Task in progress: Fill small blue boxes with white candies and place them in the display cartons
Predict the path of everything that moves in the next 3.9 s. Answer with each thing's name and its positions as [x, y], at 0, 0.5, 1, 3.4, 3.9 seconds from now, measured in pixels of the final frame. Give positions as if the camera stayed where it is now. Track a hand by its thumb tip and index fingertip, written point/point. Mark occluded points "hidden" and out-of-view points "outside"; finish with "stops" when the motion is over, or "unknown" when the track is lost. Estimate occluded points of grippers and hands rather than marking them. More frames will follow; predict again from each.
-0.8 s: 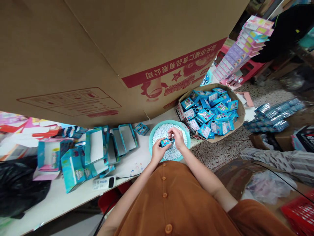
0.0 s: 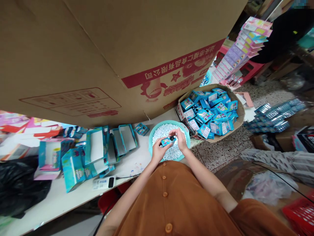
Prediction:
small blue candy box: [167, 141] [166, 142] [167, 143] [160, 144] [158, 148]
left hand: [172, 144]/[168, 138] [171, 144]/[168, 138] [172, 145]/[169, 139] [164, 146]/[160, 141] [162, 150]/[157, 144]
right hand: [179, 129]/[170, 134] [170, 139]/[165, 136] [171, 139]/[168, 138] [172, 135]/[171, 137] [176, 135]/[176, 138]

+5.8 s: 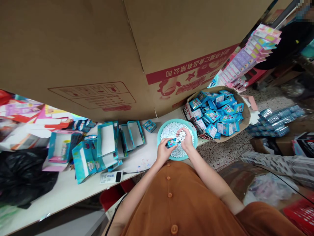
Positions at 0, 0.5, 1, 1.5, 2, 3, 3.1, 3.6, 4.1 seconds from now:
small blue candy box: [172, 143] [172, 142] [174, 142] [176, 143] [177, 143] [170, 144] [170, 146] [169, 144] [146, 142]
handful of white candies: [181, 136] [181, 136] [182, 138] [183, 140] [184, 142] hidden hidden hidden hidden
left hand: [176, 146]/[174, 139] [178, 145]/[175, 139] [179, 145]/[175, 139] [180, 146]/[177, 140] [182, 147]/[178, 140] [174, 146]/[170, 143] [174, 148]/[170, 143] [171, 149]/[168, 142] [150, 143]/[145, 140]
right hand: [183, 127]/[181, 132] [183, 128]/[181, 133] [185, 128]/[182, 134] [186, 129]/[183, 135] [190, 129]/[183, 136] [189, 134]/[185, 138] [188, 134]/[184, 139] [184, 135]/[180, 139] [185, 137]/[181, 142]

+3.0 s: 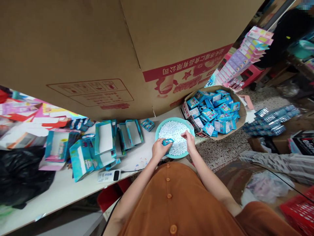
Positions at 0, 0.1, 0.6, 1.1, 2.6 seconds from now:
small blue candy box: [167, 142] [167, 143] [166, 141] [144, 140] [150, 126]
left hand: [171, 144]/[167, 140] [171, 145]/[167, 141] [168, 145]/[165, 139] [148, 141]/[143, 138] [152, 130]/[145, 120]
right hand: [186, 131]/[182, 135] [185, 131]/[182, 136] [181, 132]/[177, 137] [182, 134]/[178, 139] [204, 128]/[211, 128]

